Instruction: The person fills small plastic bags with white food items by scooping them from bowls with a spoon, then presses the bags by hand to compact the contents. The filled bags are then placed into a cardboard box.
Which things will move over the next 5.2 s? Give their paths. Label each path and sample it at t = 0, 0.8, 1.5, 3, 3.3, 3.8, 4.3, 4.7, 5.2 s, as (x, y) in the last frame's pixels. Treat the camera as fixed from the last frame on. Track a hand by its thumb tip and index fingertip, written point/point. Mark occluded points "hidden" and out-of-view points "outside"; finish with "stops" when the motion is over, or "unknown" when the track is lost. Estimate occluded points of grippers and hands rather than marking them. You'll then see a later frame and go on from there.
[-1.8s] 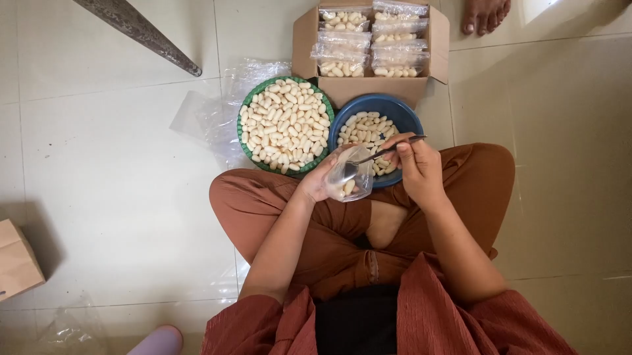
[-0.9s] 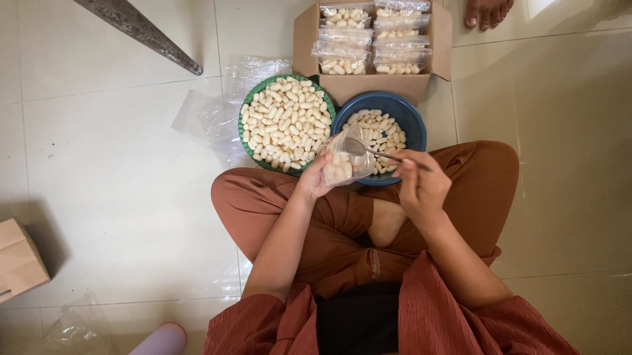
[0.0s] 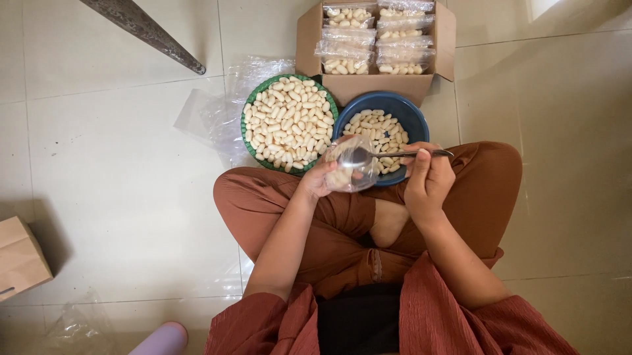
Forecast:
small clear plastic bag of white snacks: (351, 165) (342, 147) (352, 166) (335, 147) (336, 146) (338, 146) (344, 151) stops
metal spoon: (391, 155) (375, 174) (379, 172) (386, 152) (390, 150) (418, 135) (388, 147) (391, 158) (369, 176)
left hand: (335, 159)/(355, 137) (328, 144)/(332, 121) (334, 160)/(355, 132) (324, 149)/(328, 134) (326, 146)/(327, 127) (331, 145)/(329, 121) (336, 148)/(339, 126) (332, 148)/(341, 137) (323, 148)/(341, 139)
right hand: (425, 150)/(406, 152) (378, 181)/(379, 176) (404, 164)/(391, 167) (402, 144)/(390, 147) (411, 141)/(396, 144) (455, 130)/(436, 130) (410, 144)/(396, 147) (416, 150)/(403, 154) (373, 180)/(373, 176)

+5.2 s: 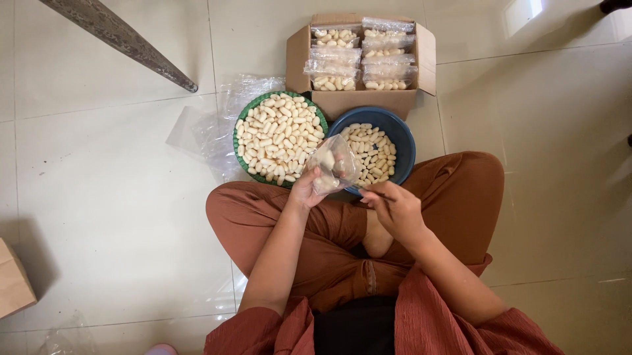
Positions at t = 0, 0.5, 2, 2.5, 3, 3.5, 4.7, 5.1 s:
metal spoon: (359, 187) (364, 175) (385, 157) (391, 153) (432, 139) (385, 159) (366, 180) (367, 180)
left hand: (316, 163)/(332, 154) (318, 166)/(328, 145) (315, 153)/(323, 135) (316, 154)/(323, 136) (333, 158)/(324, 133) (332, 161)/(330, 132) (324, 161)/(321, 131) (323, 161)/(325, 133)
right hand: (364, 191)/(364, 187) (386, 179)/(379, 176) (402, 153)/(391, 151) (414, 150)/(402, 147) (467, 135)/(452, 130) (404, 155)/(395, 154) (379, 193)/(373, 185) (382, 192)/(376, 184)

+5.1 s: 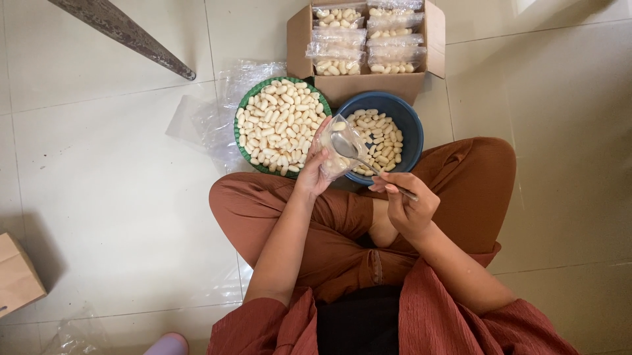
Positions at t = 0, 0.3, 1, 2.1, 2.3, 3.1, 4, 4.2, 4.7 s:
small clear plastic bag of white snacks: (342, 149) (342, 148) (340, 146) (360, 173) (357, 159) (348, 156) stops
metal spoon: (372, 169) (373, 164) (363, 163) (395, 160) (414, 145) (369, 170) (383, 163) (381, 166) (367, 172)
left hand: (325, 148)/(327, 118) (325, 146)/(327, 118) (328, 145)/(322, 116) (358, 175)/(355, 129) (342, 154)/(342, 138) (319, 131)/(341, 146) (337, 147)/(340, 144) (335, 154)/(340, 142) (337, 161)/(342, 142)
right hand: (388, 182)/(382, 173) (397, 176)/(385, 168) (383, 174)/(372, 169) (417, 141)/(405, 152) (451, 146)/(429, 145) (382, 174)/(367, 172) (405, 173)/(391, 170) (399, 177)/(386, 173) (371, 174)/(359, 173)

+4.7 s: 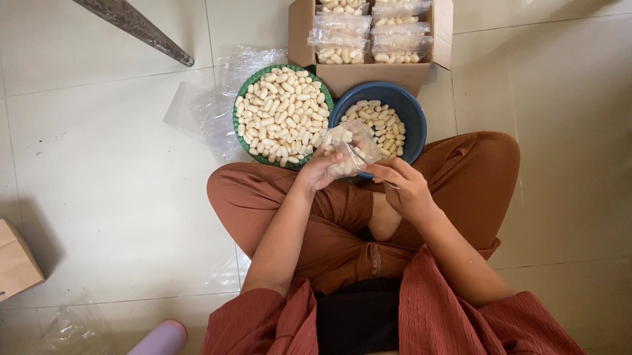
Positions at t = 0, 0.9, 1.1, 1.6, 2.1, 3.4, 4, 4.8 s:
small clear plastic bag of white snacks: (349, 149) (340, 139) (340, 140) (357, 163) (343, 139) (386, 141) (379, 147) (379, 154)
metal spoon: (372, 167) (369, 153) (398, 135) (389, 147) (401, 137) hidden hidden hidden
left hand: (341, 154)/(347, 135) (327, 141)/(335, 134) (332, 137)/(344, 125) (347, 174)/(359, 145) (351, 146)/(343, 117) (357, 149)/(361, 135) (366, 165)/(360, 150) (368, 170)/(361, 166)
right hand: (377, 168)/(364, 167) (380, 158)/(376, 155) (432, 133)/(421, 133) (412, 126)/(398, 134) (431, 126)/(412, 131) (401, 134)/(391, 129) (388, 139)/(383, 139) (386, 141)/(386, 150)

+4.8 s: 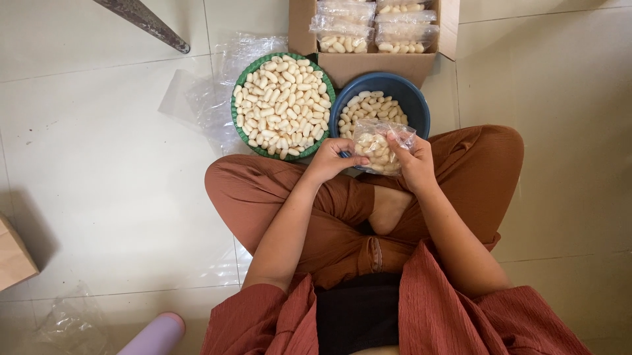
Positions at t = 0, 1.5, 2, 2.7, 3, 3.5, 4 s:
small clear plastic bag of white snacks: (380, 147) (364, 146) (362, 152) (355, 126) (367, 147) (365, 145) (372, 152)
left hand: (368, 163)/(361, 159) (359, 142)/(360, 146) (361, 147)/(361, 143) (358, 148)/(352, 127) (368, 165)/(364, 135) (359, 131)/(356, 144) (365, 153)/(346, 143)
right hand: (388, 133)/(388, 143) (381, 135)/(372, 129) (361, 145)/(360, 138) (381, 122)/(388, 102) (382, 131)/(389, 136) (390, 129)/(384, 122) (372, 146)/(371, 136)

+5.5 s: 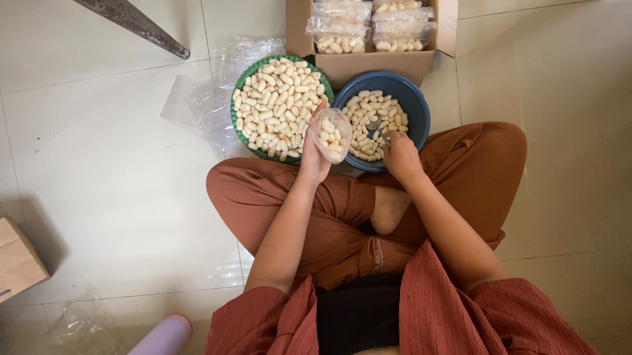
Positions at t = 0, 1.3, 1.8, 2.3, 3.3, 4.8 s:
small clear plastic bag of white snacks: (333, 135) (349, 133) (344, 131) (351, 137) (336, 130) (345, 132)
metal spoon: (386, 140) (385, 148) (373, 141) (376, 139) (387, 142) (403, 140)
left hand: (317, 119)/(324, 101) (326, 121)/(329, 105) (322, 118)/(330, 107) (328, 122)/(337, 110) (309, 115)/(331, 110) (321, 117)/(328, 106)
right hand: (387, 146)/(384, 135) (400, 159)/(389, 146) (408, 164)/(382, 148) (406, 165)/(381, 146) (394, 151)/(388, 142) (423, 149)/(408, 138)

